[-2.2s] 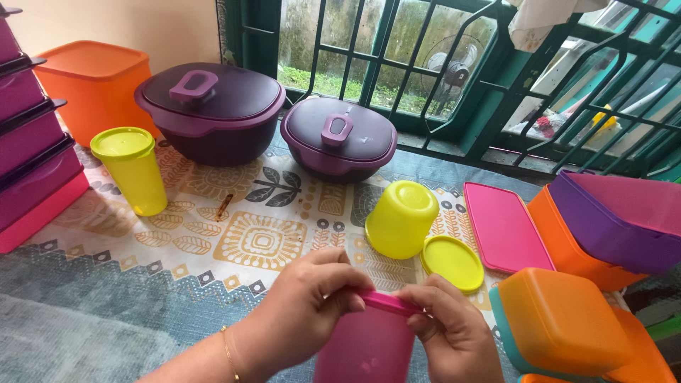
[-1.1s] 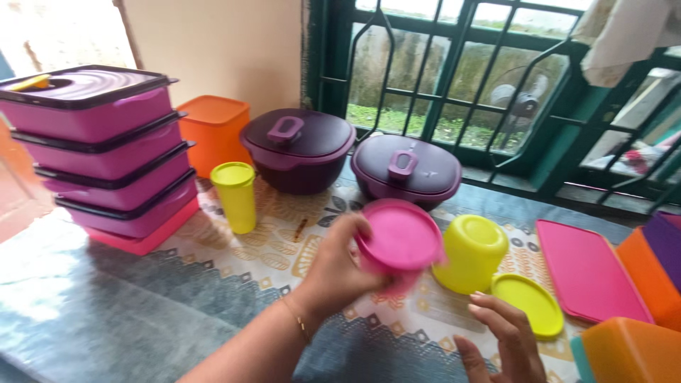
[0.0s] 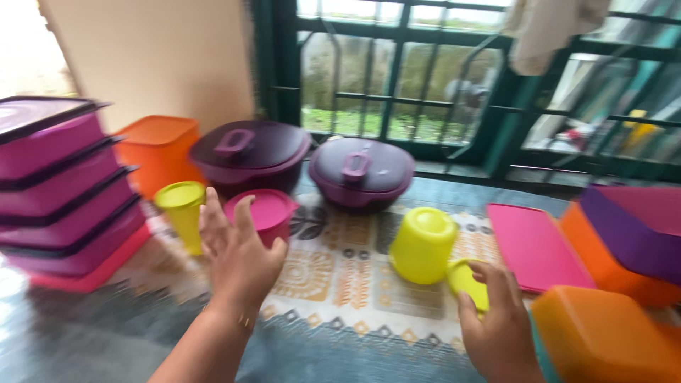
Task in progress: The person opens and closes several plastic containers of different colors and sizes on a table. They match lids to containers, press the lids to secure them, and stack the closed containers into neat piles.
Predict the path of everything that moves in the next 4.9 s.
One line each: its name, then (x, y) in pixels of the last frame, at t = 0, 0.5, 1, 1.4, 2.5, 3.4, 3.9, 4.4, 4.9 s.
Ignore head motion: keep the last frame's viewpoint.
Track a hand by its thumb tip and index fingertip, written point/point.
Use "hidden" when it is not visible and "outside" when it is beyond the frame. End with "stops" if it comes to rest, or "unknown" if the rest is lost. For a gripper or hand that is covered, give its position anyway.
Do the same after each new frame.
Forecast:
wide yellow round container: (422, 245) (422, 245) (422, 245) (418, 245) (389, 291) (378, 282) (372, 277) (388, 297) (392, 304)
yellow round lid: (468, 283) (484, 286) (421, 328) (428, 337) (428, 337) (417, 331) (481, 293) (470, 298) (452, 304)
left hand: (280, 239)/(248, 196) (364, 305)/(365, 267) (375, 332)/(382, 301) (367, 330)/(375, 296) (397, 359)/(352, 256) (385, 331)/(349, 237) (381, 329)/(339, 229) (391, 346)/(364, 241) (388, 348)/(382, 251)
right hand: (465, 298)/(474, 270) (462, 313)/(465, 305) (397, 350)/(400, 332) (418, 257)/(446, 223) (409, 301)/(380, 291) (405, 346)/(424, 288) (537, 278)/(472, 251) (520, 296)/(466, 261) (487, 309)/(459, 265)

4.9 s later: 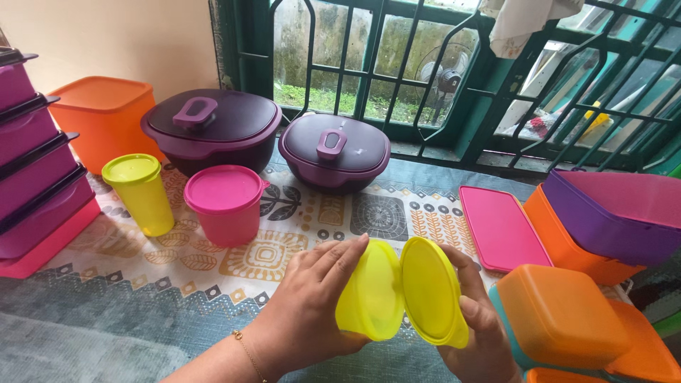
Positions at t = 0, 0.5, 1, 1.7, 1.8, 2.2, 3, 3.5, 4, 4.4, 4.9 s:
wide yellow round container: (369, 290) (362, 297) (358, 299) (356, 313) (363, 317) (377, 326) (376, 335) (372, 342) (387, 334) (379, 331) (377, 341)
yellow round lid: (431, 290) (406, 301) (388, 299) (375, 284) (381, 284) (388, 279) (383, 282) (379, 293) (386, 280) (380, 282) (376, 295)
left hand: (364, 336)/(362, 236) (366, 345)/(369, 244) (367, 347)/(374, 252) (377, 331)/(352, 244) (374, 326)/(356, 245) (366, 304)/(365, 254) (351, 293)/(356, 280) (357, 305)/(357, 294) (338, 300)/(351, 285) (339, 297)/(347, 280) (352, 327)/(362, 291)
right hand: (465, 296)/(437, 250) (423, 317)/(411, 255) (396, 321)/(397, 256) (384, 322)/(379, 280) (392, 315)/(386, 281) (418, 301)/(408, 291) (419, 301)/(405, 287) (407, 313)/(397, 302) (446, 292)/(427, 280) (440, 304)/(416, 283) (428, 303)/(420, 292)

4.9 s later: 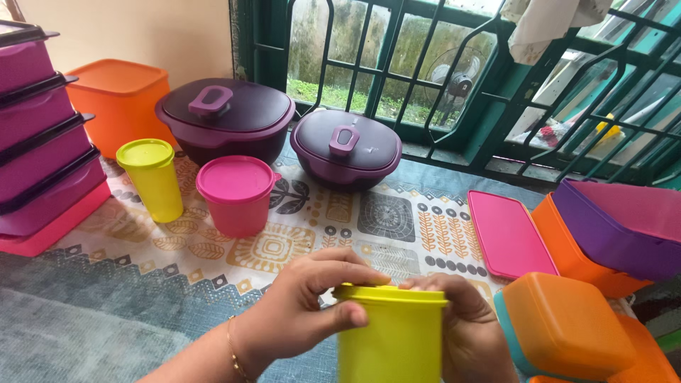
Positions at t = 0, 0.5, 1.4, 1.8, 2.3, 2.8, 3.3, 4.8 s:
wide yellow round container: (390, 339) (395, 338) (400, 334) (389, 334) (376, 298) (391, 275) (336, 210) (229, 156)
yellow round lid: (392, 294) (395, 290) (400, 287) (397, 289) (383, 268) (417, 253) (348, 183) (227, 127)
left hand: (367, 323)/(379, 288) (366, 309)/(373, 290) (358, 301)/(367, 283) (362, 301)/(374, 283) (374, 324)/(360, 224) (378, 330)/(368, 243) (345, 259)/(323, 184) (261, 187)/(186, 133)
right hand: (439, 306)/(431, 294) (449, 305)/(420, 292) (461, 296)/(438, 284) (440, 304)/(431, 299) (406, 304)/(402, 295) (436, 292)/(445, 283) (417, 312)/(435, 276) (378, 321)/(379, 297)

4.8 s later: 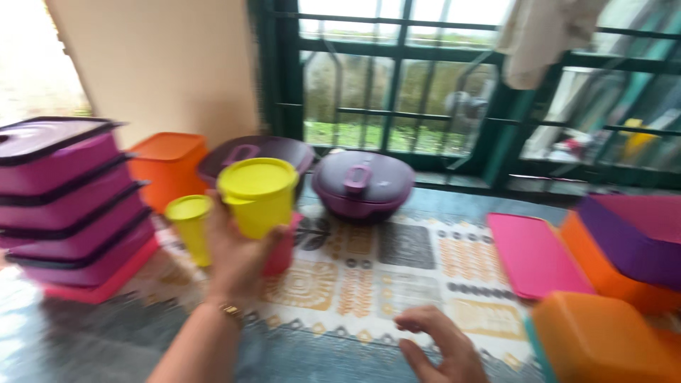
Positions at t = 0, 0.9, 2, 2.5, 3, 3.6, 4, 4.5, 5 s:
small orange square container: (598, 338) (602, 349) (432, 324) (441, 322) (497, 298) (461, 298) (441, 317) stops
teal square container: (536, 349) (536, 349) (393, 319) (401, 316) (372, 276) (376, 297) (368, 313) (356, 309) (356, 309)
left hand: (286, 226)/(225, 187) (376, 313)/(375, 266) (401, 348)/(385, 261) (409, 342)/(378, 256) (367, 291)/(353, 231) (347, 349)/(375, 248) (336, 360)/(374, 267) (345, 374)/(375, 273) (364, 331)/(378, 275)
right hand: (403, 342)/(401, 320) (554, 333)/(611, 295) (446, 347)/(457, 276) (445, 339)/(461, 271) (519, 309)/(500, 263) (512, 286)/(461, 272) (496, 290)/(472, 287) (478, 309)/(495, 285) outside

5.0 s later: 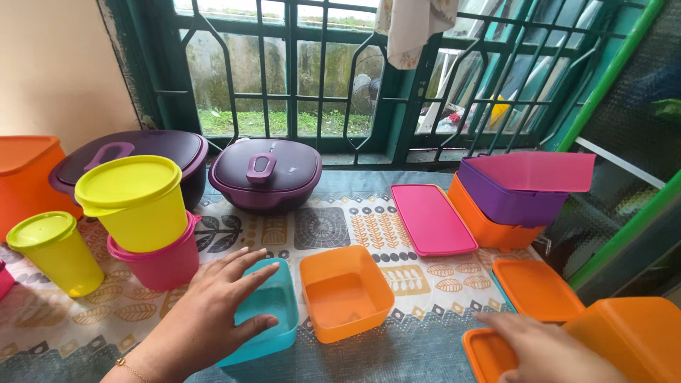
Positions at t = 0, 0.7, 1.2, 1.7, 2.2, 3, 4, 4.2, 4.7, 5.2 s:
small orange square container: (345, 293) (345, 293) (345, 293) (345, 293) (345, 293) (345, 293) (345, 293) (350, 311) (348, 309) (345, 278)
orange square lid: (495, 356) (415, 366) (317, 301) (339, 284) (422, 251) (361, 263) (334, 275) (324, 282) (266, 276) (279, 265)
teal square lid: hidden hidden (290, 315) (292, 309) (314, 342) (320, 360) (320, 369) (320, 369) (320, 369) hidden
left hand: (272, 322)/(279, 261) (271, 320)/(275, 275) (269, 299)/(281, 261) (271, 300)/(284, 264) (298, 345)/(324, 320) (317, 363)/(318, 323) (310, 334)/(302, 312) (313, 343)/(305, 297) (313, 343)/(307, 288) (327, 345)/(317, 280)
right hand: (502, 378)/(476, 312) (423, 360)/(438, 356) (373, 254)/(358, 255) (393, 248)/(379, 252) (428, 233)/(387, 243) (407, 242)/(399, 239) (392, 246)/(385, 247) (389, 250)/(382, 250) (379, 256)/(375, 260) (384, 254)/(387, 239)

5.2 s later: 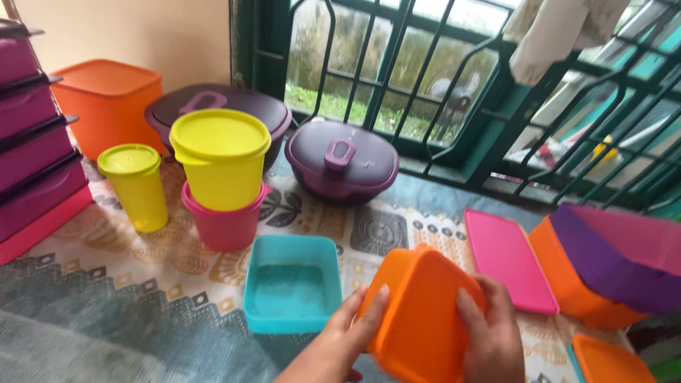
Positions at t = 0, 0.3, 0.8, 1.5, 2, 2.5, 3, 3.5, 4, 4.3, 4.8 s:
small orange square container: (415, 311) (405, 305) (397, 305) (385, 303) (409, 341) (356, 331) (397, 365) (401, 360) (385, 354) (391, 365) (423, 367)
orange square lid: (431, 317) (450, 323) (439, 336) hidden hidden hidden hidden hidden (400, 357) (375, 365) (389, 349)
left hand: (377, 379)/(379, 300) (374, 331)/(390, 298) (358, 333)/(371, 290) (383, 361)/(412, 333) (359, 348)/(365, 271) (362, 343)/(367, 280) (370, 349)/(380, 295) (369, 356)/(369, 273) (368, 343)/(364, 270) (367, 345)/(382, 283) (362, 337)/(359, 245)
right hand: (463, 298)/(466, 280) (468, 318)/(469, 288) (418, 323)/(440, 287) (418, 339)/(419, 318) (468, 328)/(468, 301) (434, 333)/(439, 306) (421, 341)/(433, 313) (449, 320)/(454, 294) (432, 332)/(459, 275) (394, 350)/(427, 281) (408, 345)/(447, 270)

